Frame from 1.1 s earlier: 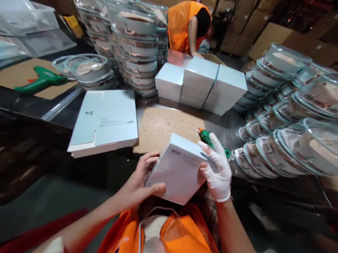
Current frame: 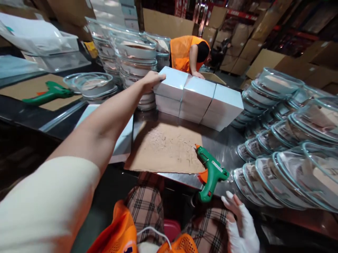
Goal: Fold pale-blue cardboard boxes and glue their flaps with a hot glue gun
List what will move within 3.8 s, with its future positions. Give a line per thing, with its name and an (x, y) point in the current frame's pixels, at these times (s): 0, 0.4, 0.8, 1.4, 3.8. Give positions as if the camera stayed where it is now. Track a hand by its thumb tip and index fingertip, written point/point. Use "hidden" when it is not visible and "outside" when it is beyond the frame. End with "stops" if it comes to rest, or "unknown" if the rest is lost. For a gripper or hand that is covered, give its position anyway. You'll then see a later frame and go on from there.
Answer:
pale-blue cardboard box: (120, 141) (120, 141) (120, 141) hidden (181, 220)
left hand: (166, 73)/(163, 80) (165, 77)/(165, 77) (168, 72)/(164, 71) unknown
right hand: (226, 214)/(232, 199) (224, 209)/(227, 196) (223, 212)/(225, 199) (209, 208)/(211, 193) (202, 215)/(218, 200)

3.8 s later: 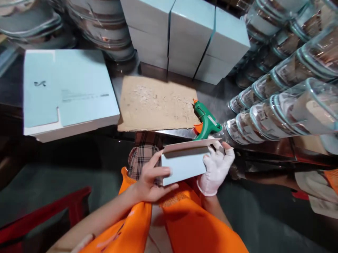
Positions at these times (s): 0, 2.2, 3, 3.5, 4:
pale-blue cardboard box: (184, 163) (172, 157) (173, 172) (151, 149) (176, 148)
left hand: (172, 182)/(167, 162) (158, 151)/(155, 142) (157, 148)/(156, 142) (119, 126)/(117, 126) unknown
right hand: (205, 155)/(218, 143) (208, 117)/(205, 129) (188, 161)/(182, 143) (202, 168)/(198, 157) (206, 178)/(207, 178)

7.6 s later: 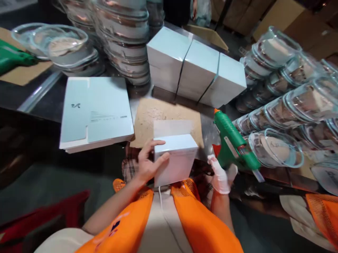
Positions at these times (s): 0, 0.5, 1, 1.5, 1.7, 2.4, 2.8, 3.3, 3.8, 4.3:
pale-blue cardboard box: (174, 156) (181, 155) (176, 157) (184, 162) (183, 165) (177, 162) (197, 137) (242, 59) stops
pale-blue cardboard box: (97, 111) (97, 111) (97, 111) (97, 111) (97, 111) (97, 111) (97, 111) (97, 111) (141, 106) (160, 161)
green hot glue gun: (232, 143) (194, 169) (199, 156) (208, 132) stops
left hand: (166, 153)/(163, 146) (180, 160)/(177, 152) (169, 155)/(166, 148) (175, 160)/(171, 151) (172, 156)/(165, 144) (164, 147)/(164, 147) (139, 132)/(143, 112) (86, 108)/(65, 110) (95, 130)/(86, 117) (131, 168)/(142, 164)
right hand: (208, 154)/(208, 150) (181, 178)/(185, 172) unknown

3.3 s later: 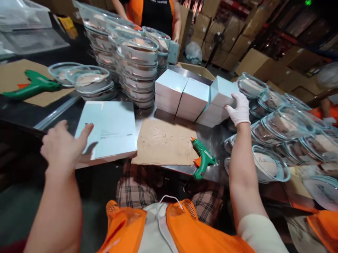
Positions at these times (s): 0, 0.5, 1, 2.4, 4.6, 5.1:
pale-blue cardboard box: (108, 129) (150, 127) (161, 176) (179, 182) (173, 168) (177, 178)
left hand: (99, 127)/(79, 129) (112, 146)/(106, 135) (134, 182)/(145, 177) (167, 199)/(160, 175) (166, 169)/(161, 160) (169, 171)/(159, 150)
right hand: (223, 104)/(232, 94) (190, 161)/(193, 150) (188, 169)/(185, 164) (196, 177)/(202, 166) unknown

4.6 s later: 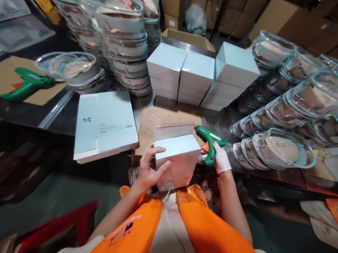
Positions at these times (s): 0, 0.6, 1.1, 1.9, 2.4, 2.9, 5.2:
pale-blue cardboard box: (177, 158) (183, 168) (176, 172) (188, 165) (219, 147) (262, 195) (194, 171)
glass food container with lid: (288, 148) (288, 148) (288, 148) (288, 148) (278, 151) (277, 157) (219, 174)
left hand: (168, 160)/(164, 151) (171, 163)/(159, 141) (169, 164)/(166, 159) (173, 178)/(170, 150) (211, 149)/(206, 149) (259, 190)/(248, 172) (180, 165)/(178, 140)

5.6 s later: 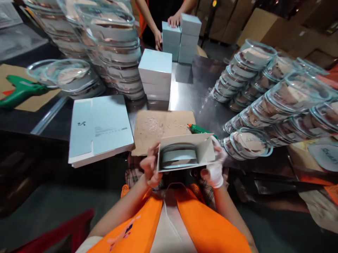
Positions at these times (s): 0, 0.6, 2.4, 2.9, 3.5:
pale-blue cardboard box: (185, 155) (181, 151) (172, 160) (173, 161) (176, 166)
left hand: (160, 173)/(168, 158) (168, 176)/(169, 154) (169, 157)/(165, 151) stops
right hand: (203, 177)/(208, 149) (208, 148)/(207, 142) unknown

